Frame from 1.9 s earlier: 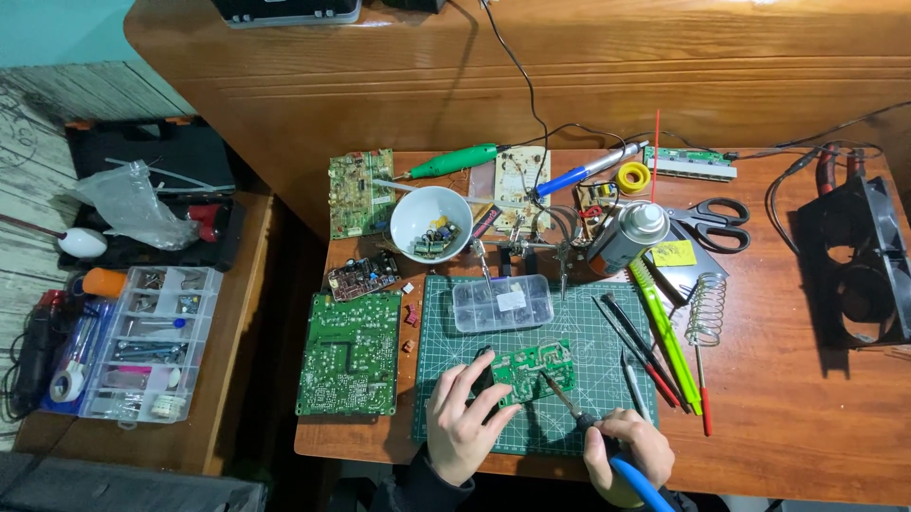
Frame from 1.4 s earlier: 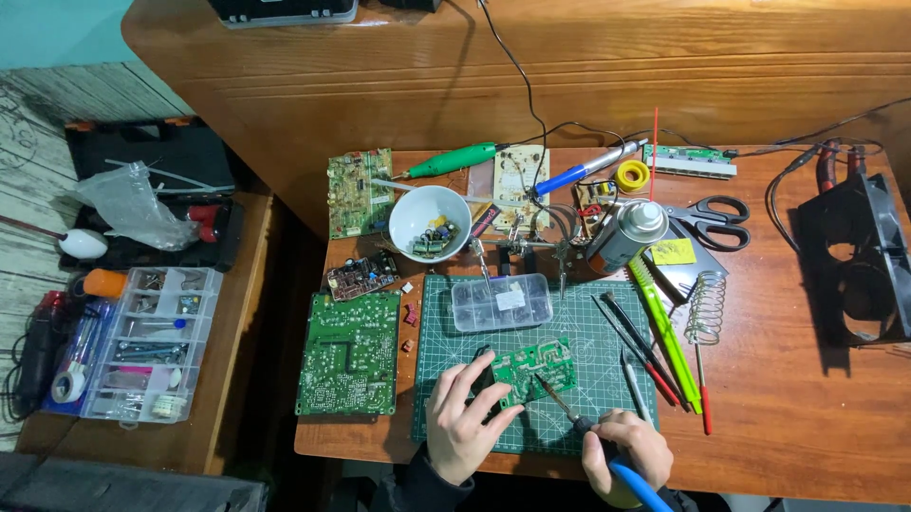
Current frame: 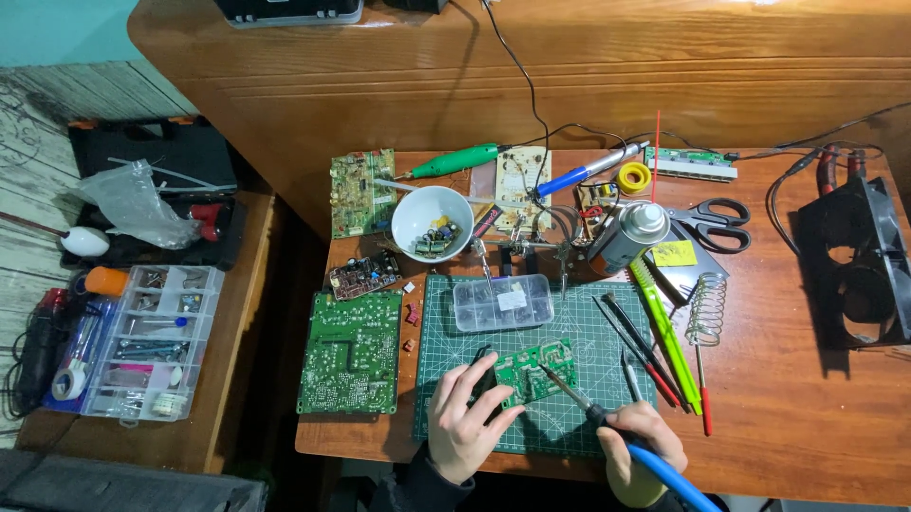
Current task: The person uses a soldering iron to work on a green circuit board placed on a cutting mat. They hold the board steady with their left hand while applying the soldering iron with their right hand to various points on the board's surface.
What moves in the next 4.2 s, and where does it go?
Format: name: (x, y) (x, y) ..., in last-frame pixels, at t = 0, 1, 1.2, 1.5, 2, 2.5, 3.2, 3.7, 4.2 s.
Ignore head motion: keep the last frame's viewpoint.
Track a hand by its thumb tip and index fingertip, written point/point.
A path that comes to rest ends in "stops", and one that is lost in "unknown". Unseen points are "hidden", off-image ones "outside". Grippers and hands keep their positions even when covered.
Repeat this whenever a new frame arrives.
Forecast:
right hand: (601, 424)/(610, 423) (591, 425)/(610, 441) (592, 423)/(610, 441) (592, 424)/(609, 440) (596, 423)/(612, 440) (600, 419)/(612, 436) (592, 431)/(598, 431) (589, 438)/(597, 439) (582, 436)/(589, 434)

